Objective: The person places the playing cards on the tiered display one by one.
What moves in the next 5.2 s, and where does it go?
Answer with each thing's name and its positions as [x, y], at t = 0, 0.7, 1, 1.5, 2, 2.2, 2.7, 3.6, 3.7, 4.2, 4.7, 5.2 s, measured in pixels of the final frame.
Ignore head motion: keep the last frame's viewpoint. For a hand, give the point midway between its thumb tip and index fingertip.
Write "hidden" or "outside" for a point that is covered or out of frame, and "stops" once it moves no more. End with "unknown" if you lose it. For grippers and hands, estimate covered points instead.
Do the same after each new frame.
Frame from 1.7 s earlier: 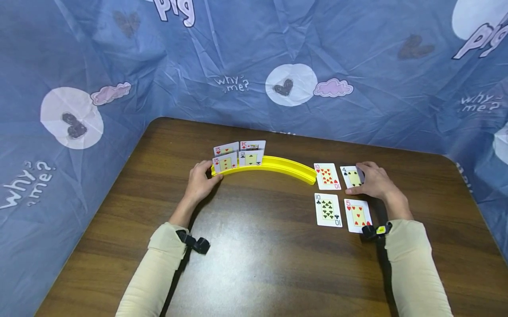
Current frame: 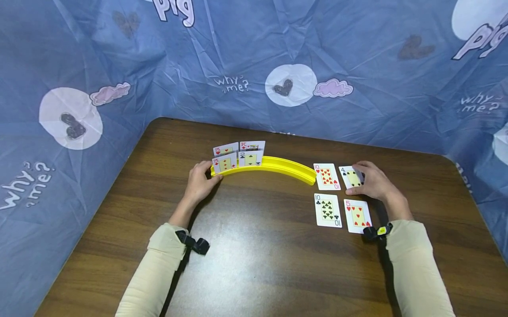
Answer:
four of spades playing card: [351, 177] [353, 176] [354, 176] [358, 177] [366, 176] [368, 173] [368, 162] [344, 147] [340, 144] [312, 142] [296, 140] [284, 143]
right hand: [342, 177] [342, 176] [343, 176] [350, 172] [364, 163] [368, 161] [369, 152] [346, 137] [342, 135] [315, 132] [299, 130] [287, 135]

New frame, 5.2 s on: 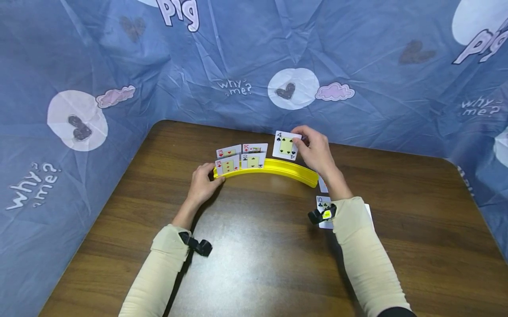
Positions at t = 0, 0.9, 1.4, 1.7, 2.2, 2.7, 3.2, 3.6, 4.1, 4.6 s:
four of spades playing card: [287, 145] [280, 151] stops
right hand: [289, 137] [282, 144] [283, 146] [286, 145] [305, 141] [325, 148] [341, 160] [352, 172] [356, 189] [352, 206]

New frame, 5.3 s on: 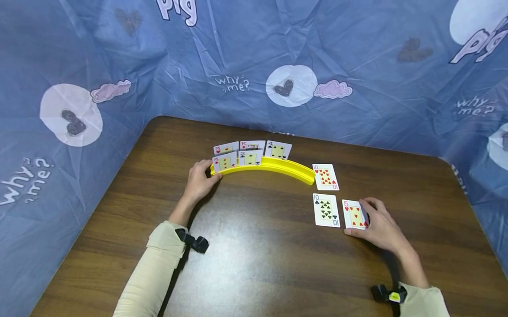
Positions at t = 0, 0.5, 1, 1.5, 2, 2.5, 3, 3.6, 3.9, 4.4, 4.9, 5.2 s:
five of hearts playing card: [355, 215] [355, 214] [353, 212] [355, 211] [355, 211] [355, 211] [358, 213] [367, 213] [371, 208] [375, 195] [374, 179] [364, 171]
right hand: [344, 211] [345, 212] [345, 210] [344, 212] [344, 213] [342, 208] [345, 210] [362, 199] [368, 195] [373, 187] [371, 172] [362, 164]

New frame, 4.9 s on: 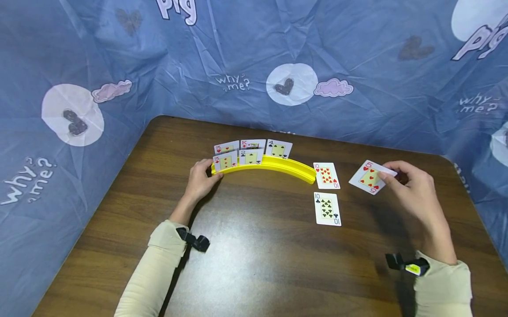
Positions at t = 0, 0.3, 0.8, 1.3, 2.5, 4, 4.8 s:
five of hearts playing card: [371, 178] [361, 170] [340, 159] [318, 154] [284, 154] [276, 160] [276, 158]
right hand: [372, 171] [362, 163] [341, 152] [319, 146] [285, 147] [277, 156] [290, 149]

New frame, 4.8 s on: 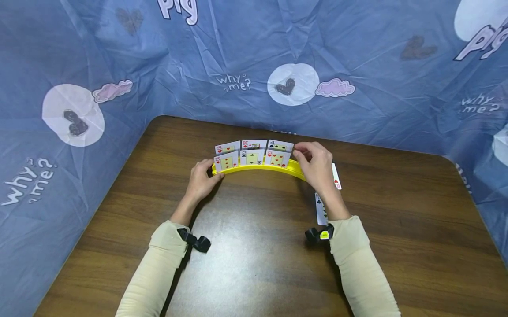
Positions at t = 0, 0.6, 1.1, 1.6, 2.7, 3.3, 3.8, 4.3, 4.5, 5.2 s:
right hand: [291, 149] [320, 144] [325, 149] [325, 156] [318, 173] stops

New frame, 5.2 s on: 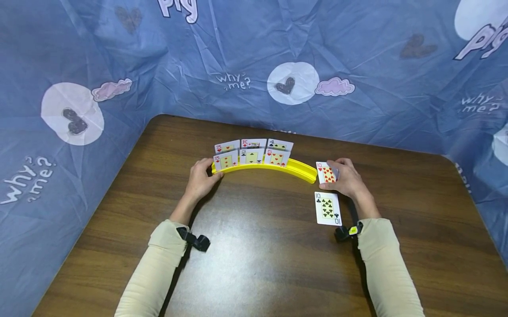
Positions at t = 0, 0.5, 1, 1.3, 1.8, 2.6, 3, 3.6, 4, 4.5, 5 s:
ten of hearts playing card: [327, 173] [327, 173] [328, 174] [330, 173] [337, 173] [339, 160] [335, 155] [318, 152] [311, 151] [307, 153] [305, 154]
right hand: [319, 172] [319, 172] [320, 173] [322, 172] [336, 162] [339, 151] [336, 147] [320, 144] [314, 144] [309, 147] [308, 148]

